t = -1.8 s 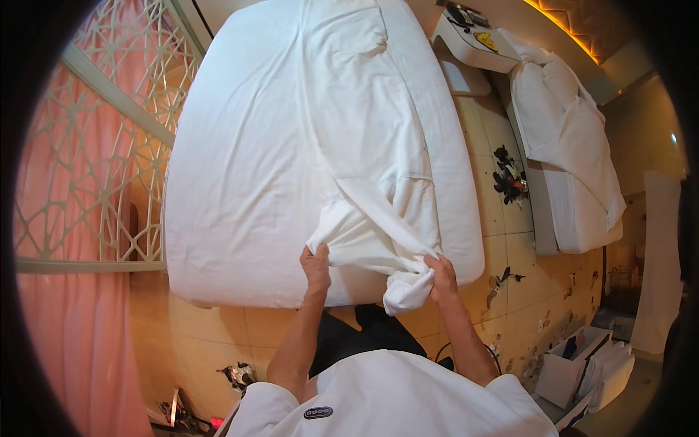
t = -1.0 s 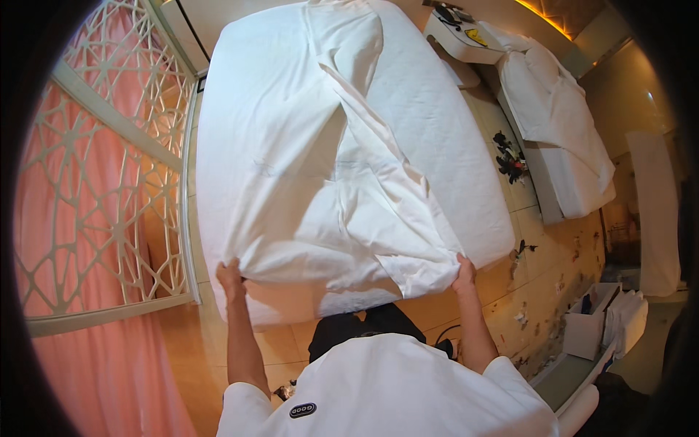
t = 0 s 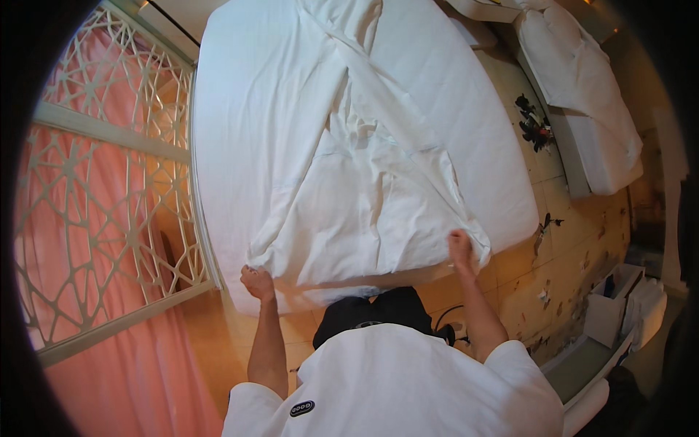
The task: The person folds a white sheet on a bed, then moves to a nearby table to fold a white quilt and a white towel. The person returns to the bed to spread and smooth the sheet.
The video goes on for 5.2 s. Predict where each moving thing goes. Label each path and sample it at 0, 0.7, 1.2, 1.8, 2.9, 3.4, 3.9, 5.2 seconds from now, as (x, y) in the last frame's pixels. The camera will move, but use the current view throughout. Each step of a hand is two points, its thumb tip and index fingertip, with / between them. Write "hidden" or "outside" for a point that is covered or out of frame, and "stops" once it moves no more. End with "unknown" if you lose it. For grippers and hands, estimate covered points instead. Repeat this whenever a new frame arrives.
white bed sheet: (355, 147) (353, 155) (356, 151) (352, 155) (345, 164) (357, 153) (350, 143) (357, 157)
left hand: (256, 270)/(244, 269) (377, 279)/(368, 265) (410, 296)/(407, 293) (279, 276)/(263, 279) (352, 275)/(347, 271) (345, 270)/(344, 269) (338, 270)/(331, 274) (252, 321)/(257, 320)
right hand: (446, 236)/(446, 236) (393, 257)/(388, 252) (401, 274)/(399, 271) (421, 275)/(422, 271) (419, 274)/(421, 268) (442, 267)/(440, 271) (445, 251)/(444, 252) (417, 255)/(418, 254)

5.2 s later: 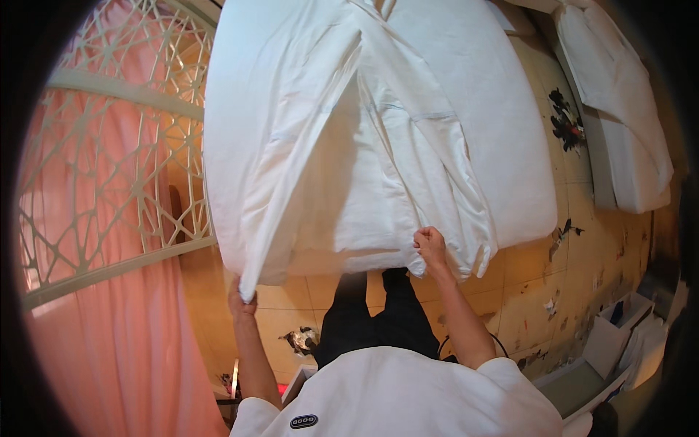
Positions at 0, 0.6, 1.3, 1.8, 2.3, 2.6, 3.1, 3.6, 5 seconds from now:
white bed sheet: (366, 120) (339, 125) (281, 125) (293, 113) (301, 113) (303, 111) (248, 98) (257, 74) (288, 74)
left hand: (236, 274)/(242, 275) (221, 267)/(223, 266) (194, 240)/(198, 238) (230, 265)/(236, 266) (199, 239)/(206, 241) (187, 231)/(190, 233) (183, 207)/(187, 209) (197, 147)/(204, 150) (208, 107)/(203, 113)
right hand: (418, 235)/(420, 235) (393, 232)/(397, 229) (290, 242)/(292, 245) (262, 195)/(271, 193) (295, 197)/(305, 195) (296, 199)/(305, 197) (218, 171)/(224, 167) (184, 176)/(189, 173) (205, 212)/(214, 212)

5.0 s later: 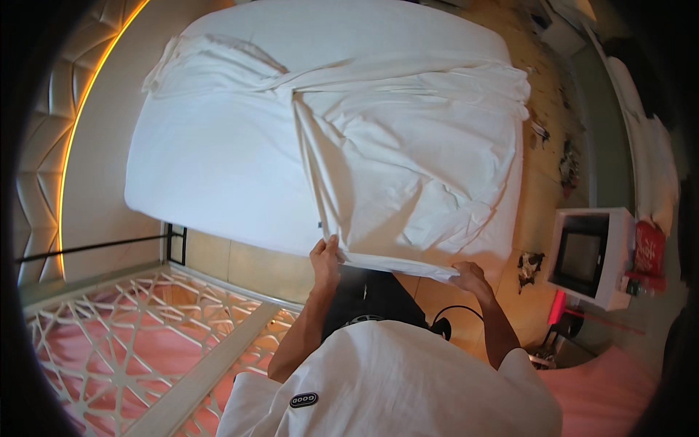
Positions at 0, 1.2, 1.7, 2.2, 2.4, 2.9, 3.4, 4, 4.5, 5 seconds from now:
white bed sheet: (366, 120) (323, 110) (339, 107) (328, 104) (319, 103) (306, 102) (307, 87) (296, 84) (262, 82) (252, 83)
left hand: (334, 235)/(337, 246) (328, 201)/(334, 204) (311, 177)/(308, 180) (283, 171)/(283, 175) (289, 174)/(287, 178) (297, 136)/(284, 133) (304, 129)/(302, 128) (283, 137)/(283, 147) (251, 165)/(256, 173) (219, 125)/(220, 131)
right hand: (451, 278)/(452, 269) (368, 184)/(365, 186) (310, 215)/(318, 212) (322, 228)/(330, 231) (324, 179)/(326, 180) (302, 93)/(297, 79) (345, 6)/(349, 1) (272, 116)/(278, 122) (241, 140)/(245, 138) (231, 159)/(235, 157)

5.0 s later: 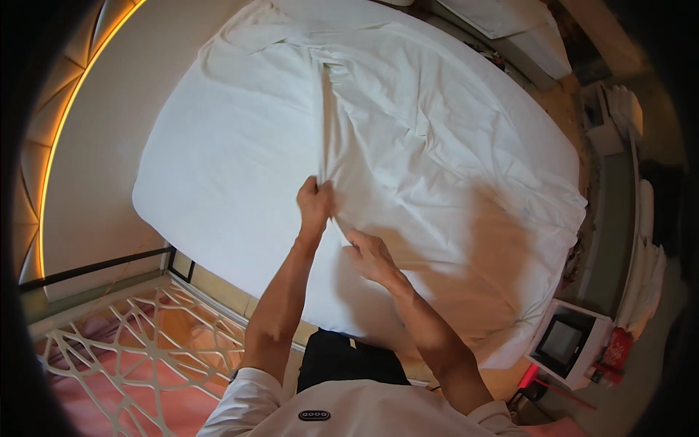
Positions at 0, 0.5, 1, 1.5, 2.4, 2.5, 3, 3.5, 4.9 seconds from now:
white bed sheet: (399, 153) (394, 159) (368, 137) (342, 132) (337, 136) (322, 132) (303, 128) (317, 129) (271, 91)
left hand: (328, 183)/(326, 190) (307, 249)/(309, 256) (317, 260)/(314, 267) (261, 191)/(254, 193) (248, 221)/(242, 232) (246, 224)/(239, 232) (220, 174)/(218, 172) (208, 195)/(206, 193) (193, 162)/(196, 164)
right hand: (348, 249)/(353, 247) (329, 281)/(331, 279) (303, 196)/(311, 196) (249, 252)/(252, 248) (244, 170)/(252, 178) (247, 157)/(251, 160) (199, 208)/(198, 202) (232, 142)/(239, 150) (333, 12)/(332, 16)

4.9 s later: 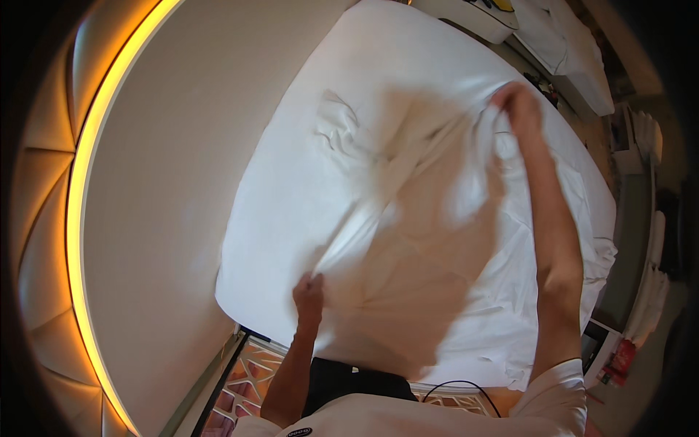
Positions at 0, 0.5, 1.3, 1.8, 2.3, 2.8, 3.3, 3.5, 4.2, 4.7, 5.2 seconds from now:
white bed sheet: (448, 219) (440, 220) (440, 224) (439, 241) (442, 253) (449, 291) (439, 325) (416, 338) (351, 334) (410, 310) (436, 293)
left hand: (318, 276)/(322, 276) (292, 301)/(293, 303) (329, 326)/(329, 324) (317, 258)/(314, 255) (320, 311)/(322, 301) (330, 325)/(340, 316) (320, 319)/(332, 316) (281, 318)/(289, 310) (206, 314)/(198, 310) (288, 335)/(284, 325) (331, 351)/(333, 336)
right hand: (503, 107)/(500, 111) (466, 187)/(469, 188) (335, 275)/(340, 270) (351, 321)/(349, 317) (345, 361)/(345, 351) (350, 386)/(344, 379) (332, 408)/(328, 404) (310, 409)/(304, 404) (266, 360)/(269, 353) (375, 363)/(376, 360) (414, 351)/(412, 350)

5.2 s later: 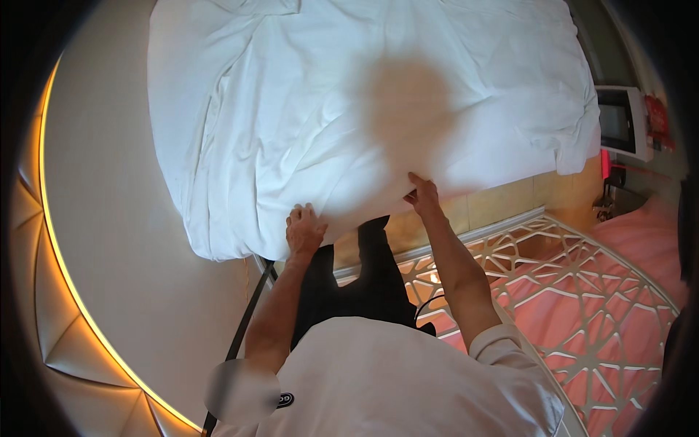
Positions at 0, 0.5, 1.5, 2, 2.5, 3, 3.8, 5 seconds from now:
white bed sheet: (366, 93) (386, 104) (292, 121) (269, 110) (248, 124) (229, 127) (300, 106) (421, 115)
left hand: (320, 224)/(309, 205) (305, 225)/(302, 220) (208, 210)/(198, 208) (219, 210)/(217, 210) (211, 214)/(206, 210) (200, 232)/(186, 234) (229, 256)/(220, 259) (391, 215)/(383, 205)
right hand: (410, 173)/(411, 175) (422, 235)/(420, 230) (272, 184)/(275, 182) (210, 152)/(221, 149) (207, 135)/(215, 134) (181, 173)/(180, 161) (316, 194)/(317, 190) (482, 183)/(484, 188)

